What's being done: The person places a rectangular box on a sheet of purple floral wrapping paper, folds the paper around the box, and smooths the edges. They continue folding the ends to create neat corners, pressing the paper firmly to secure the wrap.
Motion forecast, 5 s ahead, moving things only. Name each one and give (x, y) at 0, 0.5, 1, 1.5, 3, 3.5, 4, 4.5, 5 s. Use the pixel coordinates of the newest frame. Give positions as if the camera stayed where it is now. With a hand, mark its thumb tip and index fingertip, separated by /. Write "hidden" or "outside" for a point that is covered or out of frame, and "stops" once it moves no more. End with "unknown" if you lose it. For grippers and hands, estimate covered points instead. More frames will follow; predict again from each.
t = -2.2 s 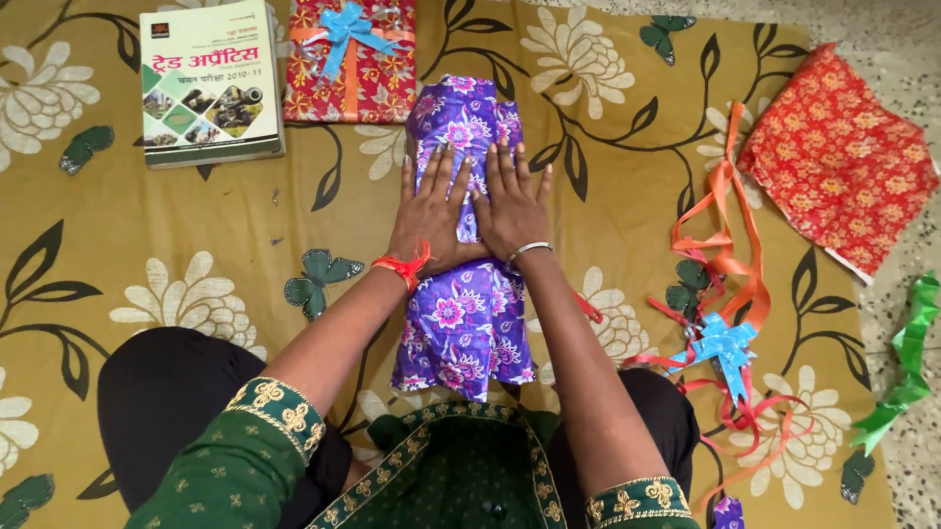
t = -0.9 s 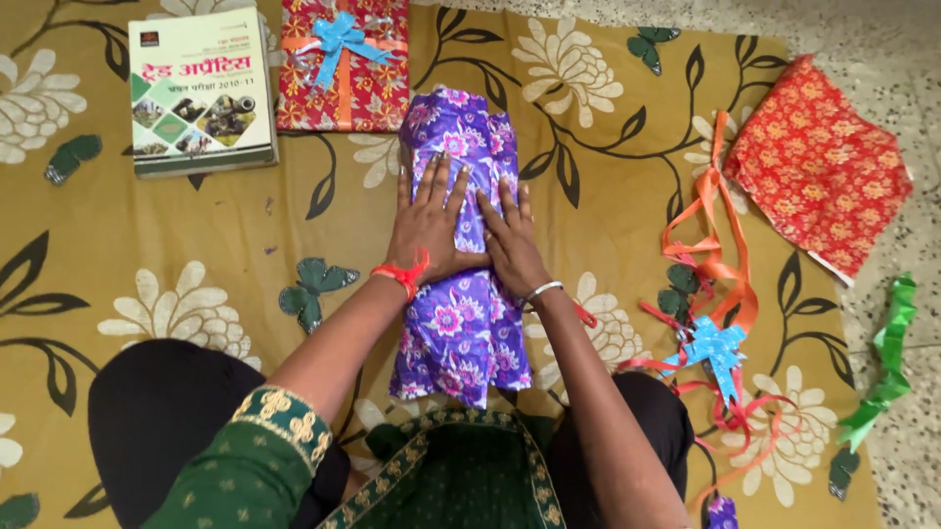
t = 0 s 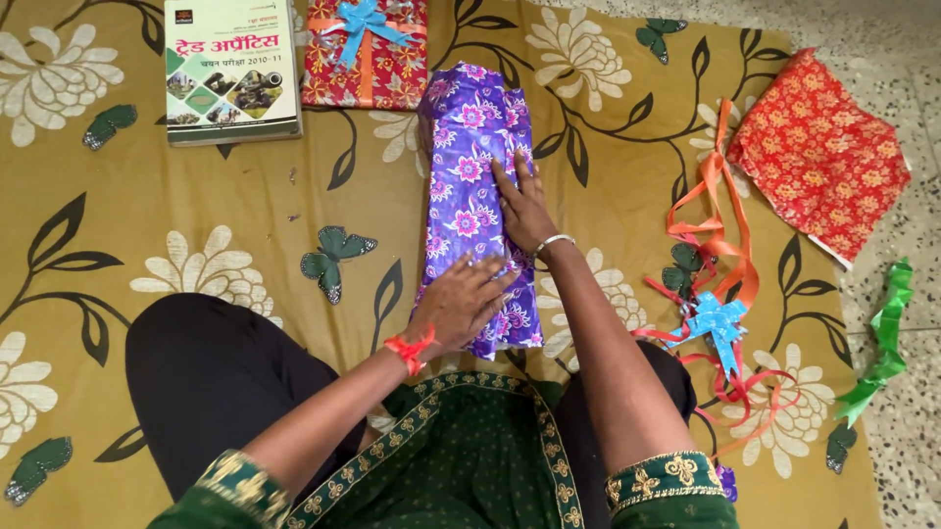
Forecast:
left hand: (510, 300)/(517, 268) (460, 233)/(436, 188) (491, 228)/(474, 178) (494, 229)/(475, 175) (488, 227)/(490, 183) (489, 230)/(492, 181) (500, 236)/(497, 179) (497, 234)/(493, 176) (491, 244)/(487, 182)
right hand: (503, 200)/(495, 161) (503, 201)/(496, 163) (503, 204)/(502, 164) (506, 245)/(513, 205) (526, 222)/(544, 183) (505, 269)/(520, 216) (529, 250)/(550, 211) (554, 353)/(555, 339) (456, 195)/(480, 158)

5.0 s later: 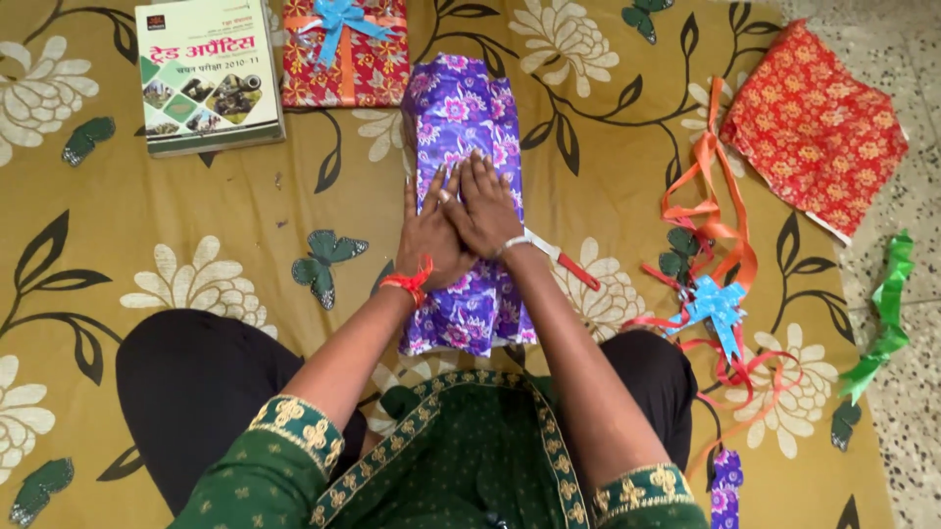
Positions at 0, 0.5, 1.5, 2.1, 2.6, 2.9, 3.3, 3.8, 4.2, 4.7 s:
left hand: (483, 243)/(476, 180) (490, 244)/(475, 199) (491, 246)/(472, 188) (479, 227)/(477, 179) (471, 225)/(474, 179) (474, 226)/(476, 178) (473, 228)/(476, 179) (484, 263)/(478, 184) (477, 267)/(481, 178) (488, 282)/(480, 196)
right hand: (445, 195)/(468, 155) (438, 168)/(472, 125) (398, 166)/(421, 115) (497, 224)/(501, 186) (494, 226)/(497, 188) (489, 239)/(493, 202) (468, 294)/(480, 257) (515, 288)/(515, 266) (467, 215)/(486, 176) (463, 157)/(488, 120)

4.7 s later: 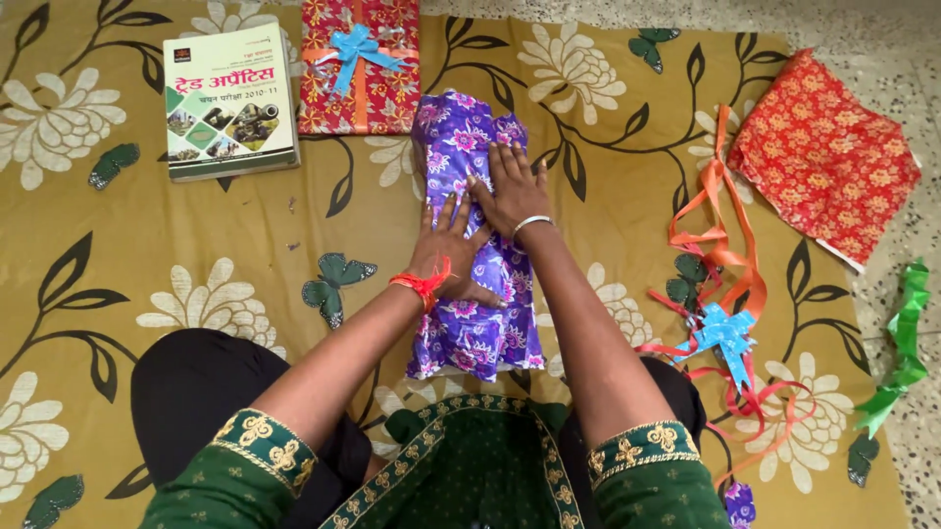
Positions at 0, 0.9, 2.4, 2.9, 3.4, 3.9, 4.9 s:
left hand: (498, 308)/(490, 220) (497, 307)/(484, 222) (458, 294)/(470, 264) (458, 303)/(468, 265) (481, 287)/(489, 244) (477, 283)/(485, 252) (481, 291)/(485, 263)
right hand: (472, 180)/(497, 142) (450, 181)/(478, 137) (502, 317)/(491, 268) (506, 321)/(490, 266) (504, 320)/(488, 265) (501, 289)/(493, 257) (457, 202)/(469, 155)

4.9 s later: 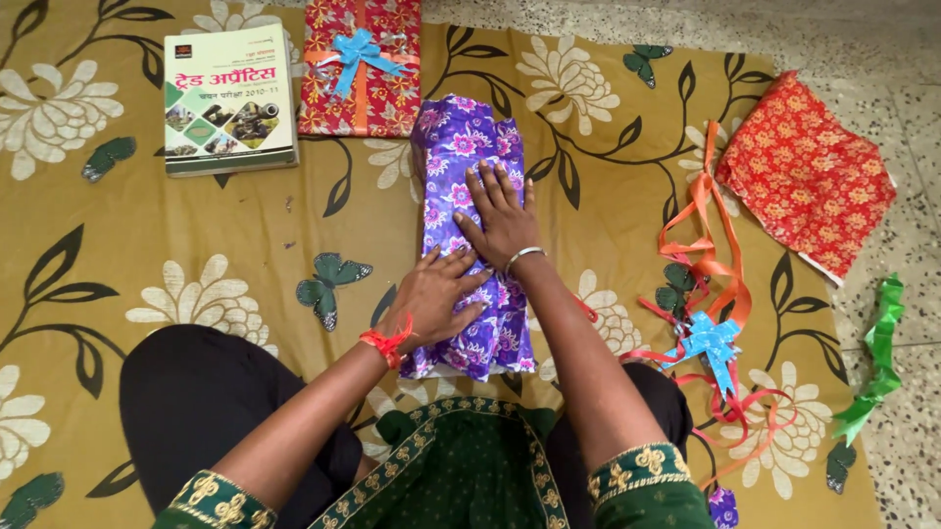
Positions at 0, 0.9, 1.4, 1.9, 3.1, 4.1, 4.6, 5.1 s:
box wrapped in purple floral paper: (470, 235) (465, 240) (464, 244) (466, 244) (481, 258) (483, 279) (483, 285) (478, 292)
left hand: (479, 305)/(483, 277) (471, 278)/(465, 160) (463, 232)/(471, 158) (469, 239)/(478, 141) (476, 265)/(492, 228) (486, 317)/(491, 270) (481, 330)/(489, 286) (477, 380)/(480, 314)
right hand: (457, 216)/(470, 170) (465, 215)/(478, 168) (491, 227)/(536, 207) (492, 301)/(514, 274) (480, 362)/(510, 322) (455, 284)/(493, 248) (453, 294)/(498, 260) (455, 310)/(480, 264)

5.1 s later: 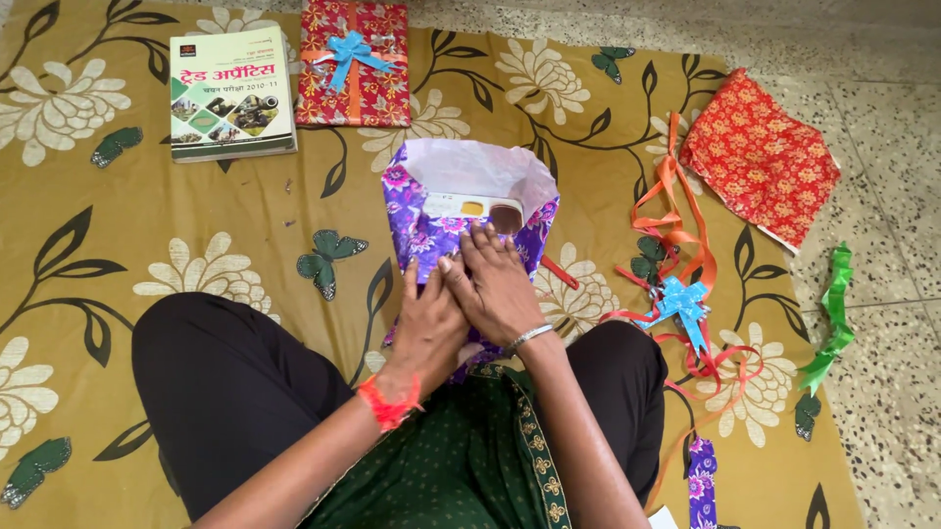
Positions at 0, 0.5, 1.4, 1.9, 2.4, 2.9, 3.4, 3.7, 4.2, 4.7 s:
left hand: (469, 340)/(470, 276) (444, 297)/(446, 254) (405, 227)/(401, 166) (388, 200)/(374, 180) (377, 174)/(371, 177) (424, 256)/(371, 212) (341, 122)/(358, 113) (449, 274)/(448, 242) (465, 282)/(459, 229) (475, 296)/(468, 246)
right hand: (448, 266)/(468, 233) (460, 277)/(461, 238) (458, 276)/(461, 237) (459, 274)/(463, 234) (459, 273)/(463, 235) (460, 274)/(464, 235) (461, 272)/(464, 233) (462, 277)/(466, 234) (466, 280)/(465, 237) (484, 263)/(482, 217)

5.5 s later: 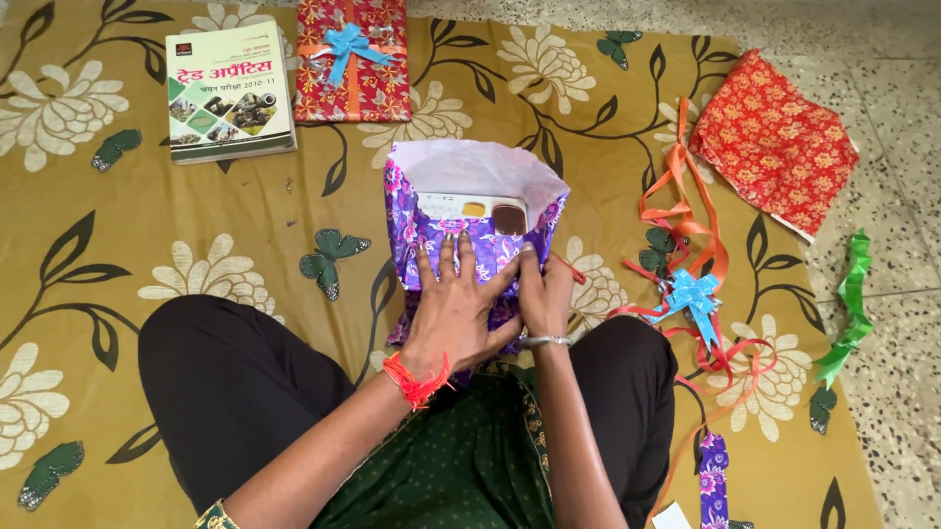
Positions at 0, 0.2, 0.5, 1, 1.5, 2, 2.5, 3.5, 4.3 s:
box wrapped in purple floral paper: (470, 256) (469, 255) (470, 257) (468, 253) (468, 259) (470, 261) (465, 255) (464, 266) (461, 272)
left hand: (518, 324)/(518, 253) (519, 324)/(516, 255) (523, 320)/(517, 256) (522, 321)/(517, 253) (516, 338)/(499, 258) (515, 330)/(514, 258) (516, 342)/(502, 267) (518, 350)/(499, 280) (503, 362)/(468, 285)
right hand: (526, 247)/(520, 267) (534, 238)/(531, 259) (628, 169)/(606, 189) (546, 228)/(583, 184) (454, 266)/(442, 238) (410, 264)/(408, 225) (473, 195)/(474, 150) (471, 236)/(462, 230) (487, 270)/(453, 240)

